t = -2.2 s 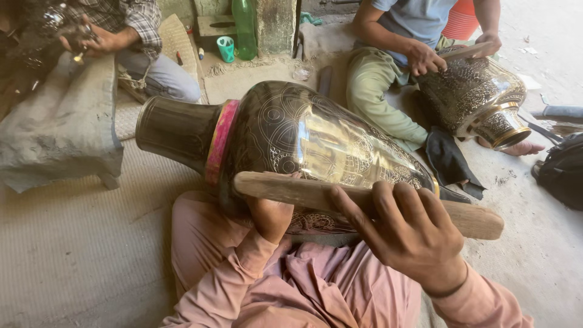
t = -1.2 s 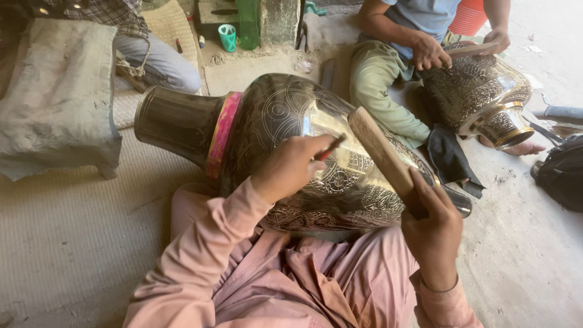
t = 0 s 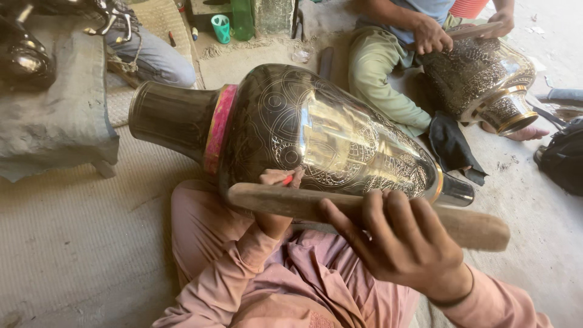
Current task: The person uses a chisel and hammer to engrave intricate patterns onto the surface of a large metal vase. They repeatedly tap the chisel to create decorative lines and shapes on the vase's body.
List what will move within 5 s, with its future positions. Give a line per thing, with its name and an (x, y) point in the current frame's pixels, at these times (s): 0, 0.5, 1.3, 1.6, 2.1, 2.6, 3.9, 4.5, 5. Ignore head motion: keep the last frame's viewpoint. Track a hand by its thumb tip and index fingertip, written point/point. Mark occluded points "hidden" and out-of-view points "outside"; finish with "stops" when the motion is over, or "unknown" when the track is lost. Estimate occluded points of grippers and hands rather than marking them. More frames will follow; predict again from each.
flat wooden mallet stick: (366, 214) (401, 173) (399, 154) (395, 165) (382, 172) (362, 190) (389, 204) (395, 186) (399, 187)
small red-handled chisel: (288, 180) (296, 156) (307, 146) (300, 153) hidden hidden (346, 172) (333, 150) (303, 159)
left hand: (304, 176)/(289, 179) (303, 164)/(295, 146) (316, 158)/(310, 140) (313, 159)/(302, 148) (309, 164)/(302, 150) (296, 165)/(291, 164) (329, 183)/(351, 173) (334, 166)/(343, 148) (311, 164)/(301, 152)
right hand: (355, 209)/(330, 195) (414, 172)/(396, 150) (409, 160)/(395, 140) (408, 163)/(390, 144) (401, 177)/(383, 155) (385, 188)/(360, 172) (378, 236)/(401, 214) (408, 221)/(417, 195) (409, 191)/(399, 172)

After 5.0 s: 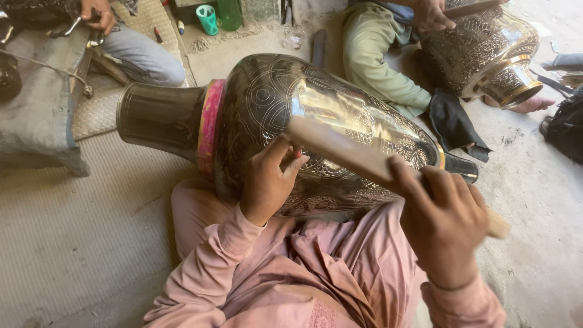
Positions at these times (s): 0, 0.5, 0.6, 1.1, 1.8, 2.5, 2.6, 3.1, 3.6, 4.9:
flat wooden mallet stick: (396, 176) (404, 188) (392, 181) (388, 190) (401, 185) (414, 178) (412, 176) (409, 209) (439, 226) (462, 182)
small red-handled chisel: (297, 153) (297, 153) (307, 149) (344, 165) (291, 159) (309, 148) (318, 144) (340, 173) (169, 147) (213, 139)
left hand: (305, 157)/(295, 146) (307, 157)/(298, 140) (322, 158)/(321, 130) (327, 177)/(357, 162) (305, 161)/(293, 155) (318, 157)/(311, 141) (326, 156)/(326, 140) (325, 179)/(349, 174) (183, 142)/(170, 136) (228, 147)/(213, 127)
right hand: (407, 178)/(396, 161) (420, 194)/(404, 168) (416, 193)/(419, 172) (383, 222)/(403, 198) (420, 198)/(420, 172) (430, 179)/(416, 159) (423, 186)/(417, 162) (387, 231)/(415, 214) (421, 226)/(427, 221) (408, 193)/(422, 181)

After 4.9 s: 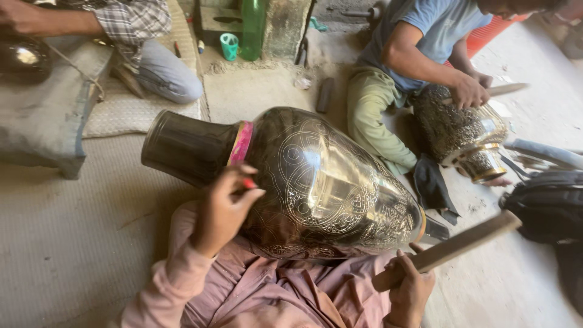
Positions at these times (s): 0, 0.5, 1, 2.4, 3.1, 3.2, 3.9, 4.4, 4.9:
flat wooden mallet stick: (446, 251) (384, 205) (386, 203) (365, 215) (370, 220) (394, 222) (372, 166) (357, 155) (382, 178)
small red-handled chisel: (248, 183) (341, 181) (346, 181) (328, 192) (327, 202) (327, 201) (285, 176) stops
left hand: (259, 192)/(251, 173) (333, 199)/(352, 172) (336, 198)/(357, 175) (323, 207)/(346, 182) (318, 217)/(342, 195) (317, 216)/(341, 194) (298, 183)/(285, 170) (300, 184)/(287, 173) (300, 186)/(288, 179)
right hand: (400, 252)/(412, 241) (368, 239)/(384, 220) (393, 234)/(405, 206) (375, 244)/(381, 218) (380, 245)/(388, 221) (378, 241)/(402, 222) (389, 170)/(381, 154) (383, 155)/(341, 131) (391, 178)/(351, 148)

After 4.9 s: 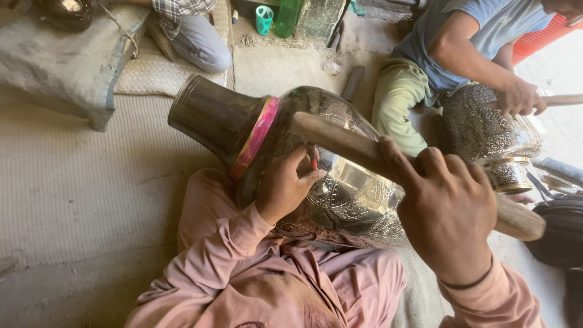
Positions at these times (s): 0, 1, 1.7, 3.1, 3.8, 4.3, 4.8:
flat wooden mallet stick: (414, 174) (410, 195) (418, 200) (428, 180) (417, 205) (411, 213) (386, 225)
small red-handled chisel: (313, 162) (324, 182) (332, 165) (345, 162) (341, 180) (338, 185) (365, 197)
left hand: (324, 172)/(314, 162) (334, 188)/(324, 179) (341, 177)/(338, 156) (347, 178)/(351, 157) (342, 193)/(353, 171) (341, 196)/(349, 178) (351, 208)/(379, 194)
right hand: (424, 176)/(387, 138) (433, 205)/(418, 176) (433, 208)/(421, 180) (441, 195)/(442, 170) (434, 211)/(434, 191) (414, 221)/(416, 203) (353, 243)/(366, 234)

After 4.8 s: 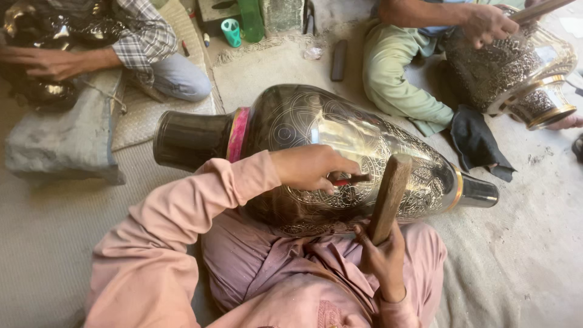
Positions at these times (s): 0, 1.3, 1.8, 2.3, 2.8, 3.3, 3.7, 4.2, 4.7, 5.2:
flat wooden mallet stick: (387, 202) (382, 218) (390, 224) (385, 217) (373, 222) (377, 213) (372, 208) (384, 216) (391, 214) (397, 187)
small red-handled chisel: (347, 181) (346, 197) (344, 198) (328, 193) (331, 199) (331, 192) (337, 175) (339, 187) (338, 184) (330, 168)
left hand: (335, 197)/(360, 174) (331, 203)/(363, 198) (329, 202)/(362, 200) (314, 201)/(343, 191) (312, 203)/(342, 200) (314, 202)/(345, 193) (320, 190)/(349, 171) (321, 194)/(352, 187) (321, 193)/(352, 183) (319, 183)/(344, 158)
right hand: (357, 230)/(368, 216) (362, 234)/(376, 229) (365, 235)/(380, 230) (357, 234)/(372, 226) (356, 235)/(368, 230) (357, 235)/(369, 230) (359, 243)/(376, 214) (376, 239)/(397, 222) (375, 237)/(386, 224) (380, 218)/(407, 190)

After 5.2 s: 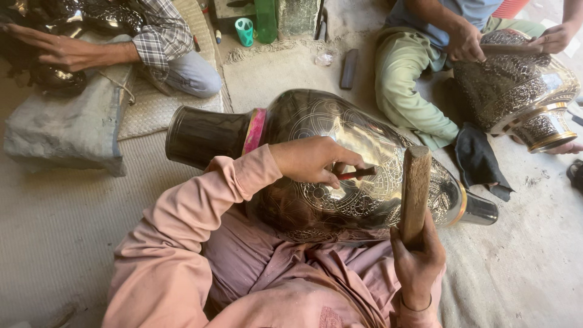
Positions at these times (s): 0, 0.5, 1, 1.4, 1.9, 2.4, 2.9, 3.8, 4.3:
flat wooden mallet stick: (414, 199) (397, 194) (418, 185) (401, 177) (418, 191) (399, 160) (394, 170) (381, 203) (392, 234)
small red-handled chisel: (352, 175) (354, 180) (348, 174) (339, 166) (349, 180) (329, 162) (334, 170) (347, 203) (359, 215)
left hand: (338, 189)/(366, 166) (338, 193)/(367, 174) (336, 190)/(361, 167) (336, 183)/(348, 156) (338, 193)/(361, 175) (329, 179)/(333, 159) (331, 186)/(342, 163) (344, 215)/(355, 194) (348, 218)/(374, 209)
right hand: (395, 229)/(425, 203) (398, 230)/(415, 198) (409, 219)/(430, 188) (423, 207)/(423, 177) (403, 218)/(425, 195) (426, 192)/(417, 163) (420, 194)/(417, 168) (391, 236)/(402, 204) (398, 261)/(411, 238)

